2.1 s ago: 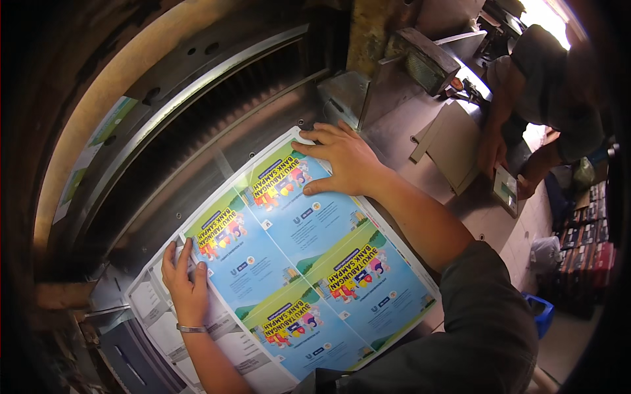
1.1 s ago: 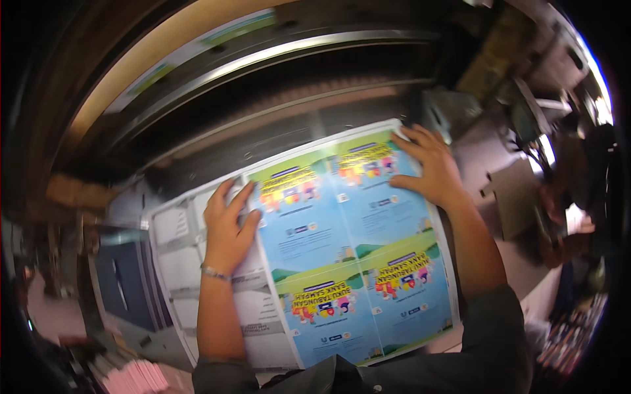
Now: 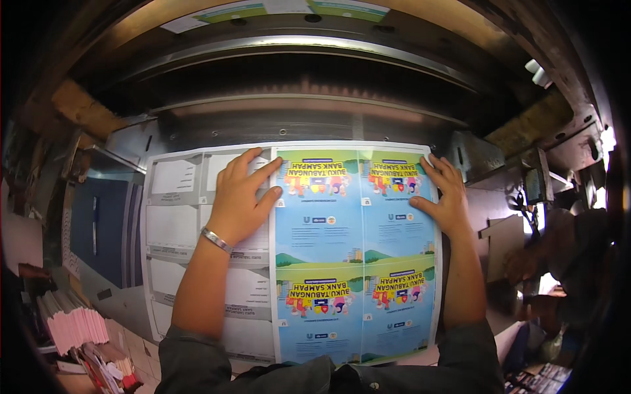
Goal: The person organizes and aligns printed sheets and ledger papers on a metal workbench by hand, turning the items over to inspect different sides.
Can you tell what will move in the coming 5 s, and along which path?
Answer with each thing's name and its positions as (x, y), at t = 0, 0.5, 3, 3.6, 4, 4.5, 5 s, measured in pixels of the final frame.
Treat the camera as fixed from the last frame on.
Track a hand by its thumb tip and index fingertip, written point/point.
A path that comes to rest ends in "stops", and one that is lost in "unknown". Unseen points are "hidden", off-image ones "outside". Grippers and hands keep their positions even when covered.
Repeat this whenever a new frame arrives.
colorful blue printed cover sheet: (364, 263) (361, 264) (365, 263) (363, 260) (364, 245) (373, 261) (380, 271)
right hand: (412, 201)/(424, 159) (409, 202)/(423, 159) (413, 200)/(424, 159) (412, 196)/(422, 156) (425, 191)/(444, 149) (394, 357)/(413, 328) (409, 351)/(418, 333)

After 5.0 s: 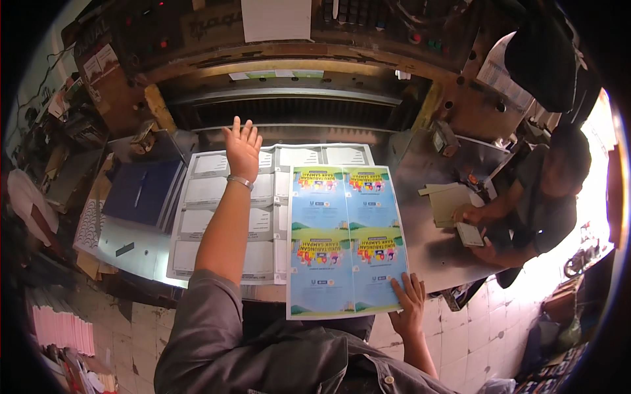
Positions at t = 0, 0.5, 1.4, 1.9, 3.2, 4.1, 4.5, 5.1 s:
left hand: (224, 126)/(239, 116) (240, 154)/(250, 137) (282, 181)/(275, 156) (307, 167)/(292, 150) (292, 165)/(284, 146) (228, 216)/(223, 190) (227, 282)/(212, 257) (227, 281)/(215, 262)
right hand: (391, 304)/(393, 280) (382, 301)/(392, 276) (375, 300)/(389, 274) (377, 302)/(391, 278) (373, 305)/(386, 275) stops

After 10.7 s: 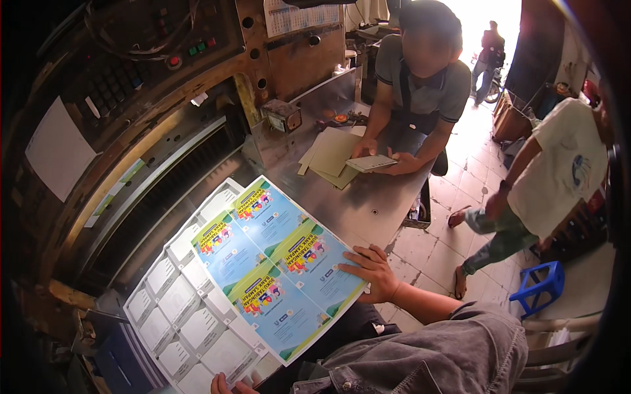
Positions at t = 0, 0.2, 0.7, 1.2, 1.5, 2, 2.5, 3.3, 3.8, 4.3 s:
right hand: (355, 293)/(341, 265) (356, 293)/(341, 265) (357, 294)/(342, 264) (357, 289)/(340, 261) (357, 282)/(345, 251) (354, 285)/(345, 255) (352, 286)/(340, 257) (352, 281)/(346, 251) (354, 282)/(345, 254) (353, 285)/(343, 258)

